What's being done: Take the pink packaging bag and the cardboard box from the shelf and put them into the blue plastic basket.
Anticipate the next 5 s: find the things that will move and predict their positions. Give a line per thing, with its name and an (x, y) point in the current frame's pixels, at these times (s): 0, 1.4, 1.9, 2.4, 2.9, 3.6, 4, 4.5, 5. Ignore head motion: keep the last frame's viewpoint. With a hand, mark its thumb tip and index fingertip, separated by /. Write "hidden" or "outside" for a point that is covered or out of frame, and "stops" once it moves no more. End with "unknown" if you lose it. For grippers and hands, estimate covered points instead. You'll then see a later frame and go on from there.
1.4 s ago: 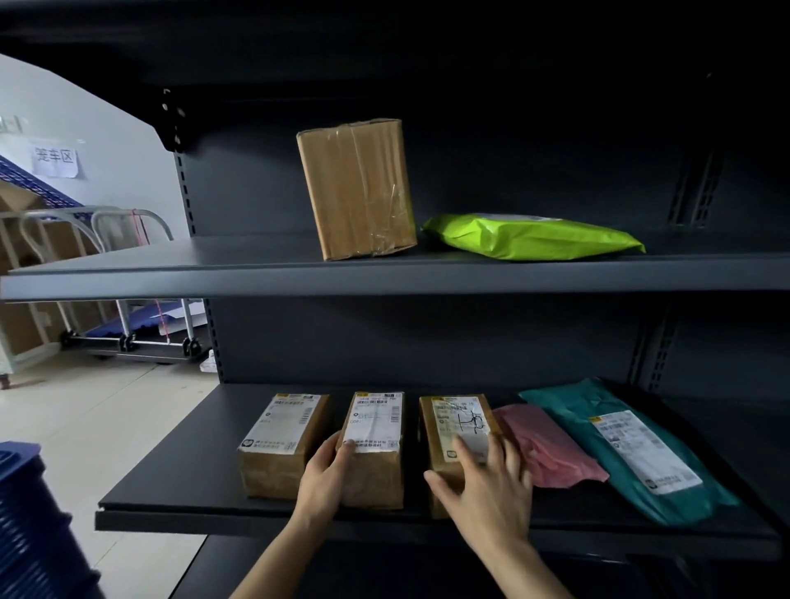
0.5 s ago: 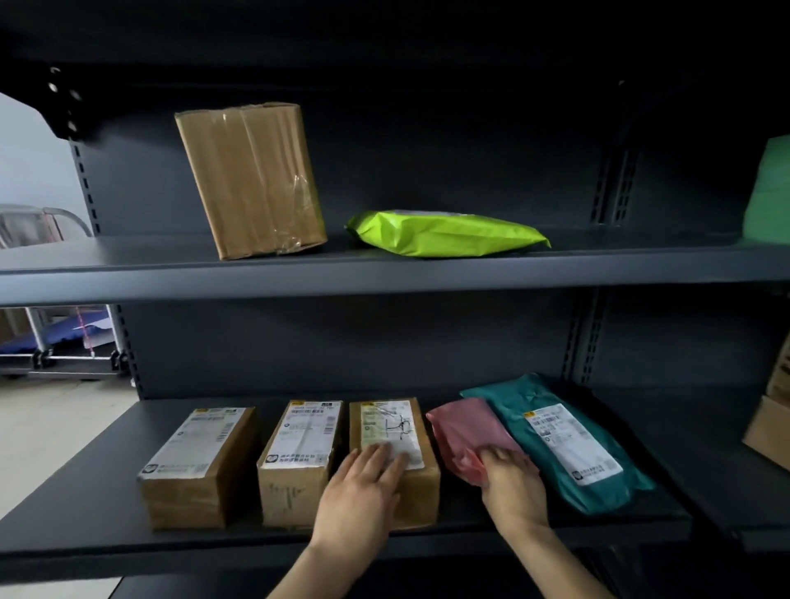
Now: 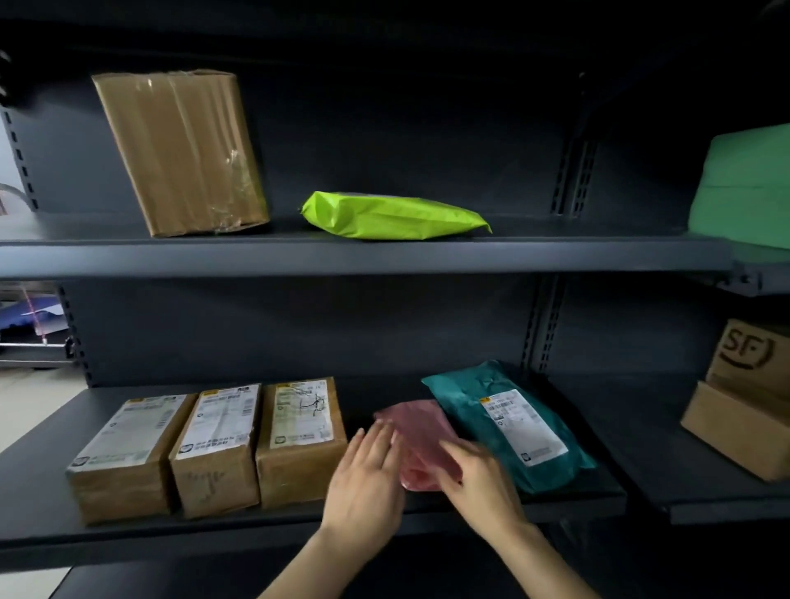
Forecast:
pink packaging bag with red-bordered sticker: (420, 440) (405, 444) (415, 440) (438, 393) (772, 115) hidden hidden outside outside
teal packaging bag: (510, 425) (483, 446) (484, 449) (489, 444) stops
left hand: (389, 495)/(400, 461) (376, 484)/(383, 445) (396, 456)/(399, 442) (401, 439)/(396, 406) (619, 275)/(598, 234) unknown
right hand: (434, 475)/(440, 451) (512, 476)/(519, 437) (514, 478)/(521, 437) (561, 453)/(569, 420) outside unknown

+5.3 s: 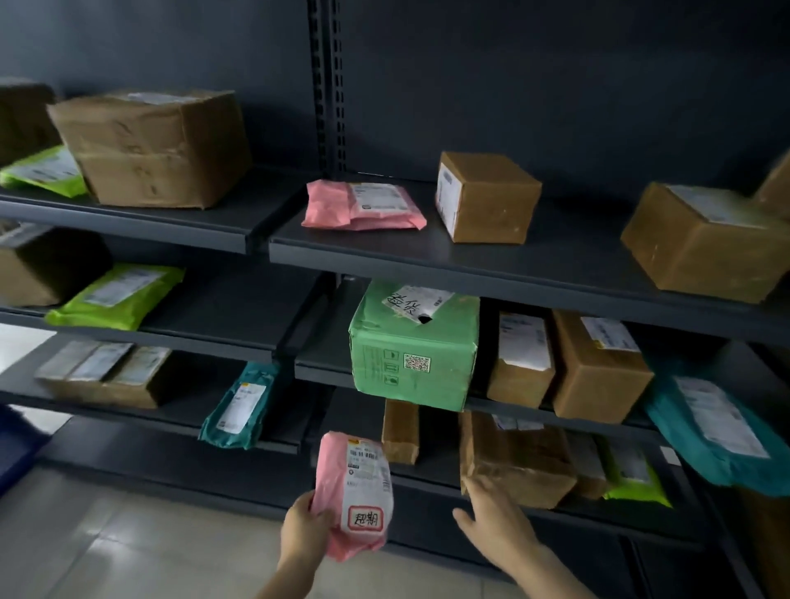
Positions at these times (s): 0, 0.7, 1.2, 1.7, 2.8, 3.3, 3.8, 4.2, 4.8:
pink packaging bag with red-bordered sticker: (354, 494) (341, 461) (337, 466) (331, 471) (341, 465) (337, 471) (295, 490) (105, 524) outside
small cardboard box with red-bordered sticker: (400, 431) (398, 425) (403, 441) (388, 441) (390, 450) (386, 453) (362, 468) (231, 473) outside
left hand: (326, 517)/(333, 511) (332, 479)/(333, 476) (327, 482)/(327, 475) (320, 489)/(320, 479) (326, 485)/(329, 474) (323, 491)/(327, 478) (284, 519)/(279, 502) outside/(73, 547) outside
right hand: (450, 502)/(458, 466) (375, 437)/(398, 411) (416, 445)/(419, 437) (385, 444)/(400, 426) (401, 471)/(402, 462) (397, 470)/(399, 463) (373, 476)/(380, 460) (237, 470)/(246, 435) outside

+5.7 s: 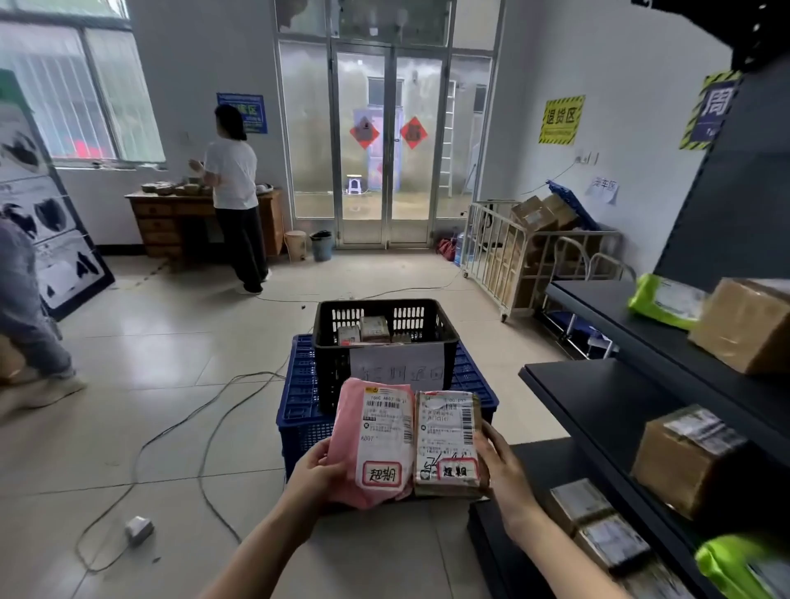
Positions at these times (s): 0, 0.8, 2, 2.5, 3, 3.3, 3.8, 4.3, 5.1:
pink packaging bag with red-bordered sticker: (373, 441) (372, 335) (396, 322) (391, 321) (377, 323) (386, 315) (410, 319) (421, 329) (419, 339)
small cardboard box with red-bordered sticker: (448, 442) (413, 325) (416, 320) (410, 325) (402, 325) (405, 312) (403, 314) (400, 316) (395, 319)
left hand: (352, 470)/(351, 445) (360, 345)/(360, 336) (397, 323)/(393, 322) (389, 322)/(386, 316) (371, 324)/(366, 321) (378, 319)/(376, 311) (400, 322)/(398, 319) (398, 332)/(403, 326) (394, 334)/(398, 326)
right hand: (472, 435)/(470, 419) (423, 330)/(429, 323) (418, 327)/(428, 327) (410, 334)/(417, 330) (404, 329)/(411, 330) (409, 314)/(414, 317) (416, 318)/(416, 312) (425, 330)/(428, 321) (416, 344)/(416, 333)

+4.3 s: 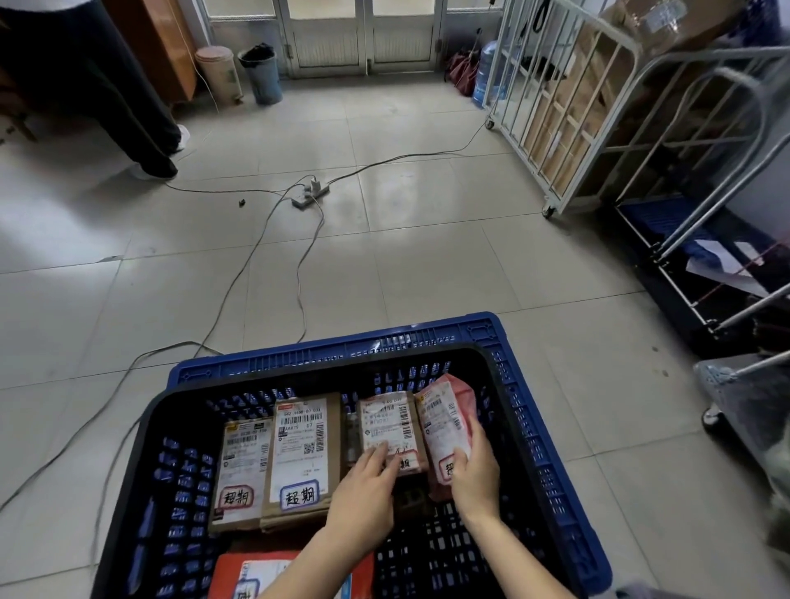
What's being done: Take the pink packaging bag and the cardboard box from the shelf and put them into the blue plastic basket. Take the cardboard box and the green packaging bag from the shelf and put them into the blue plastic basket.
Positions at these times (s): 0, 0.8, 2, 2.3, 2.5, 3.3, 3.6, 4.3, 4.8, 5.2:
pink packaging bag with red-bordered sticker: (447, 426) (440, 434) (447, 458) (447, 458) (447, 458) hidden hidden hidden hidden hidden
small cardboard box with red-bordered sticker: (391, 431) (376, 428) (376, 482) (376, 482) hidden hidden hidden hidden hidden hidden
left hand: (386, 483)/(398, 438) (375, 476)/(387, 430) outside outside outside unknown
right hand: (459, 449)/(464, 409) (434, 465)/(432, 422) outside outside unknown

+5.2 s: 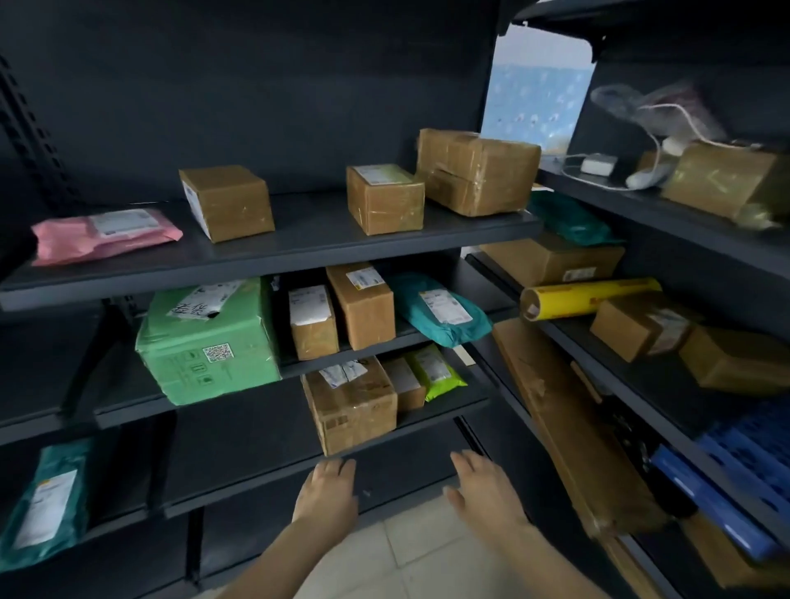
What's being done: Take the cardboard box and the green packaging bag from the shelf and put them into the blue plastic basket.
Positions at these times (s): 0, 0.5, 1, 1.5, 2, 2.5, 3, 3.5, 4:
large taped SF cardboard box: (349, 400) (349, 400) (345, 394) (297, 416) (288, 425) stops
small brown cardboard box with shipping label: (402, 382) (402, 382) (402, 382) (402, 382) (399, 389) (400, 384) (369, 398) (361, 403) (362, 402)
lime green packaging bag: (436, 371) (436, 371) (436, 371) (436, 371) (436, 371) (433, 374) (417, 383) (402, 394) (401, 394)
left hand: (354, 487)/(354, 450) (361, 431)/(357, 400) (371, 427)/(355, 415) (321, 437)/(306, 426) (370, 427)/(371, 412) (411, 397)/(419, 373) (377, 442)/(384, 403) (368, 450)/(377, 410) (374, 445)/(376, 408)
right hand: (443, 479)/(449, 444) (433, 427)/(434, 403) (393, 406)/(393, 379) (339, 424)/(334, 401) (399, 402)/(398, 386) (436, 382)/(440, 363) (421, 404)/(419, 386) (408, 417)/(406, 397) (409, 413)/(407, 395)

